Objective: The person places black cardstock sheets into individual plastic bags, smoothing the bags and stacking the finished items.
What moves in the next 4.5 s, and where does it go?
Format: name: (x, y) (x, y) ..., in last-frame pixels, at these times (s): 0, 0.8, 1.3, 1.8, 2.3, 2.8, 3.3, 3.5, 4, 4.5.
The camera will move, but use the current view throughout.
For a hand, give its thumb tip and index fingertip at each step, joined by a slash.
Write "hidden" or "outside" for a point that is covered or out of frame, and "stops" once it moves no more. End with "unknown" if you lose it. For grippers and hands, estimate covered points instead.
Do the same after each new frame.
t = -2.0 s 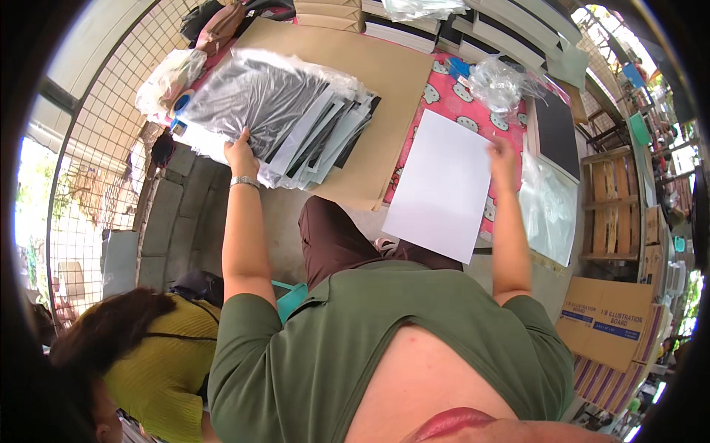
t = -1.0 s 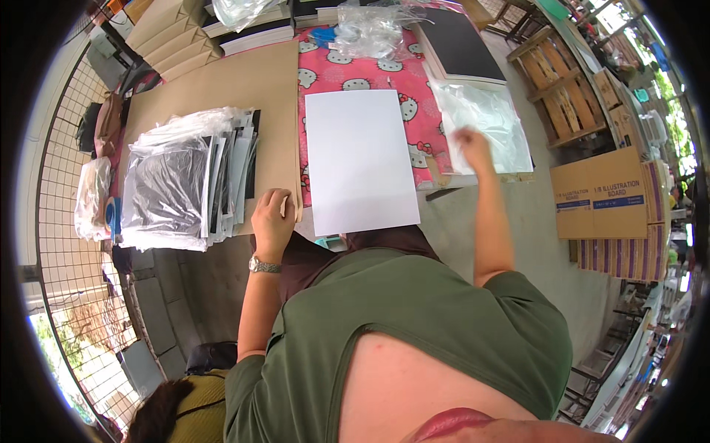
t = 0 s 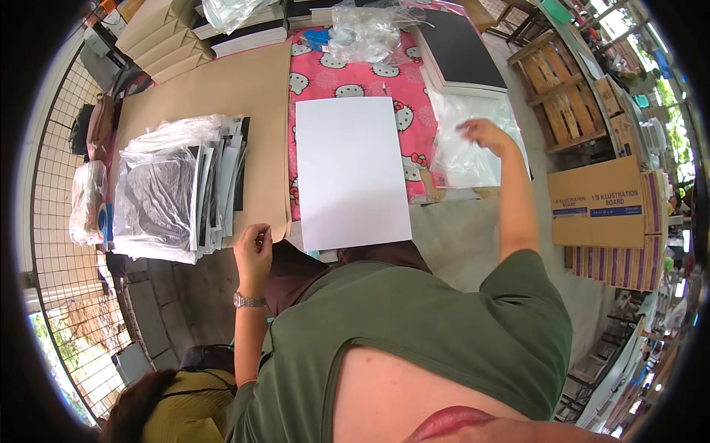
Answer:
white cardstock sheet: (352, 171) (352, 171) (352, 171) (352, 171) (352, 171) (352, 171) (358, 173) (350, 178) (336, 142) (350, 113)
clear plastic bag: (466, 144) (382, 183) (334, 226) (349, 233) (317, 181) (326, 178) (352, 110) (347, 105) (348, 102) (354, 106)
left hand: (267, 231)/(266, 229) (341, 235)/(336, 211) (325, 213)/(315, 210) (290, 228)/(301, 226) (262, 168)/(278, 159) (267, 157)/(283, 159) (302, 107)/(300, 111) (296, 102)/(292, 107) (250, 113)/(254, 119) (288, 181)/(285, 164)
right hand: (468, 136)/(463, 129) (341, 218)/(341, 216) (339, 180)/(346, 185) (400, 199)/(393, 197) (392, 160)/(384, 165) (407, 160)/(398, 159) (396, 102)/(398, 94) (399, 96)/(401, 94) (475, 80)/(451, 71) (424, 166)/(416, 144)

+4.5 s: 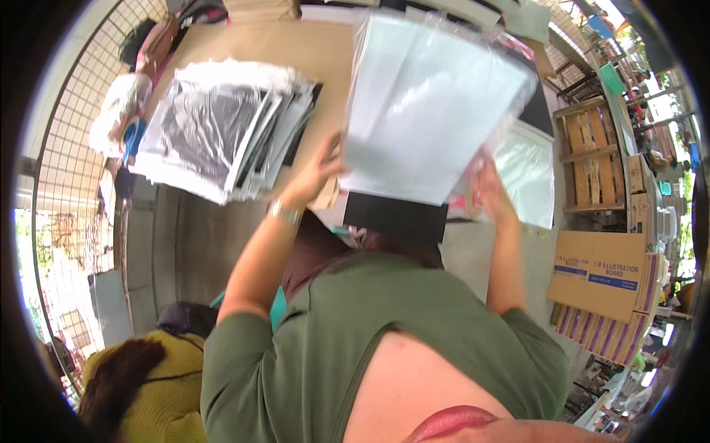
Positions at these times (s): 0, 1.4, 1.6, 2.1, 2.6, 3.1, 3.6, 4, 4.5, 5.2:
white cardstock sheet: (427, 113) (210, 126) stops
clear plastic bag: (433, 109) (210, 126) stops
black cardstock sheet: (395, 217) (395, 217) (395, 217) (395, 217) (395, 217) (395, 217) (395, 217) (395, 217) (395, 217) (402, 172)
clear plastic bag: hidden (511, 181) (513, 175) (513, 175) (430, 227) (416, 215) (391, 207) (382, 210) (440, 183) (417, 109)
left hand: (348, 155)/(349, 139) (223, 178)/(206, 190) (260, 188)/(235, 181) (336, 193)/(339, 186) (413, 207)/(411, 197) (403, 189)/(389, 167) (379, 190)/(372, 163) (335, 179)/(348, 180) (374, 185)/(372, 182) (360, 94)/(360, 96)
right hand: (473, 181)/(469, 160) (486, 207)/(492, 196) (489, 194)/(495, 186) (486, 189)/(488, 184) (426, 188)/(428, 187) (426, 173)/(424, 175) (406, 152)/(400, 162) (447, 171)/(438, 175) (487, 152)/(480, 143) (460, 119)/(461, 110)

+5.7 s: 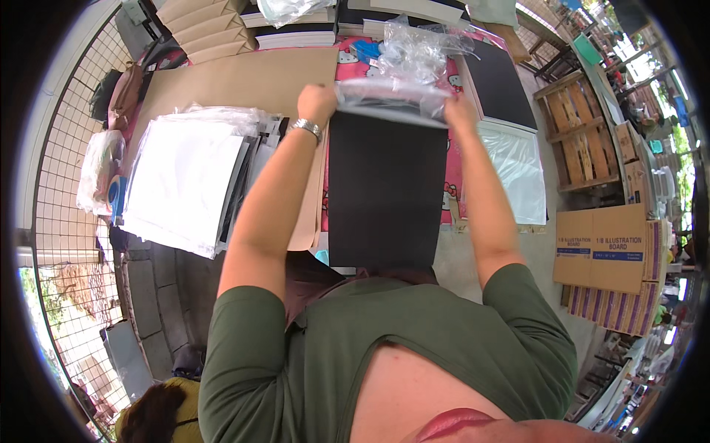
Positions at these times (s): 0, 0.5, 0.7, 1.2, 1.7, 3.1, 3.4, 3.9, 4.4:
black cardstock sheet: (386, 186) (393, 139) (389, 113) (390, 128) (280, 120) (182, 192) stops
clear plastic bag: (390, 100) (407, 133) (391, 115) (386, 141) (267, 132) (182, 192) stops
clear plastic bag: hidden hidden hidden hidden hidden (505, 176) (505, 177) (435, 219) (389, 227)
left hand: (335, 89)/(330, 96) (302, 84)/(304, 94) (305, 141)/(302, 145) (313, 146)/(318, 132) (265, 174)/(266, 166) (328, 225)/(330, 218) (346, 230)/(346, 222) (391, 246)/(393, 227) (375, 206)/(371, 191)
right hand: (451, 99)/(454, 98) (500, 120)/(487, 106) (454, 147)/(449, 134) (432, 156)/(434, 132) (392, 145)/(394, 125) (478, 202)/(483, 199) (474, 195)/(481, 198) (397, 236)/(394, 228) (398, 187)/(397, 187)

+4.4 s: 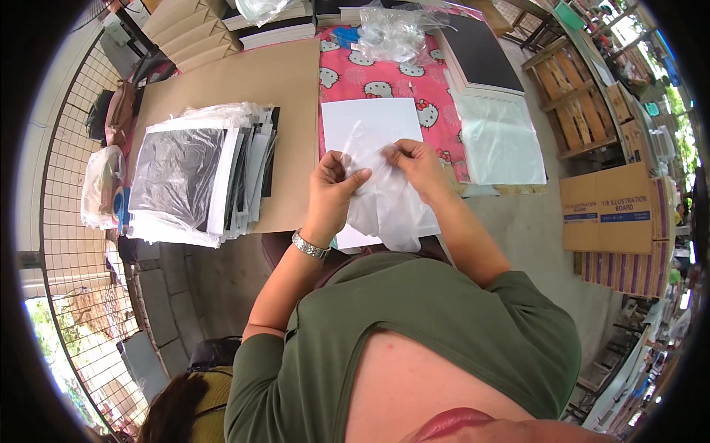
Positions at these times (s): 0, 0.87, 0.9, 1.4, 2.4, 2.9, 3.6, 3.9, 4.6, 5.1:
white cardstock sheet: (372, 138) (372, 138) (372, 138) (372, 138) (373, 173) (386, 72) (364, 82) (362, 122) (261, 109) (324, 108)
clear plastic bag: (383, 190) (388, 227) (385, 229) (359, 206) (363, 121) (383, 87) (364, 90) (360, 125) (262, 109) (324, 108)
crumpled clear plastic bag: hidden hidden hidden hidden (337, 206) hidden hidden hidden (317, 229) (325, 234)
left hand: (366, 171)/(361, 158) (327, 211)/(333, 222) (315, 204)/(326, 216) (295, 192)/(310, 184) (320, 107)/(316, 111) (247, 66)/(257, 68) (310, 152)/(316, 144) (326, 159)/(324, 157) (259, 227)/(260, 218) (300, 202)/(298, 186)
right hand: (387, 153)/(386, 153) (421, 194)/(411, 192) (420, 212)/(409, 210) (430, 160)/(422, 154) (412, 100)/(416, 95) (510, 54)/(495, 43) (426, 132)/(421, 121) (404, 132)/(402, 125) (354, 121)/(354, 114) (347, 165)/(344, 131)

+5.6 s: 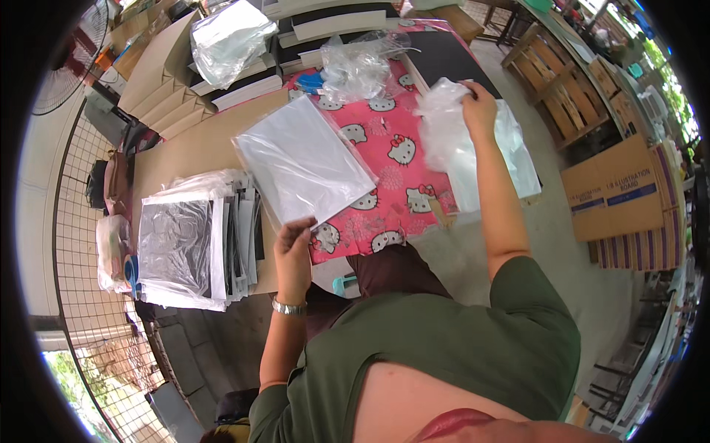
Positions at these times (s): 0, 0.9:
crumpled clear plastic bag: (446, 127) (437, 63)
left hand: (307, 232)/(309, 223) (328, 280)/(296, 259)
right hand: (462, 94)/(457, 81) (387, 74)/(393, 82)

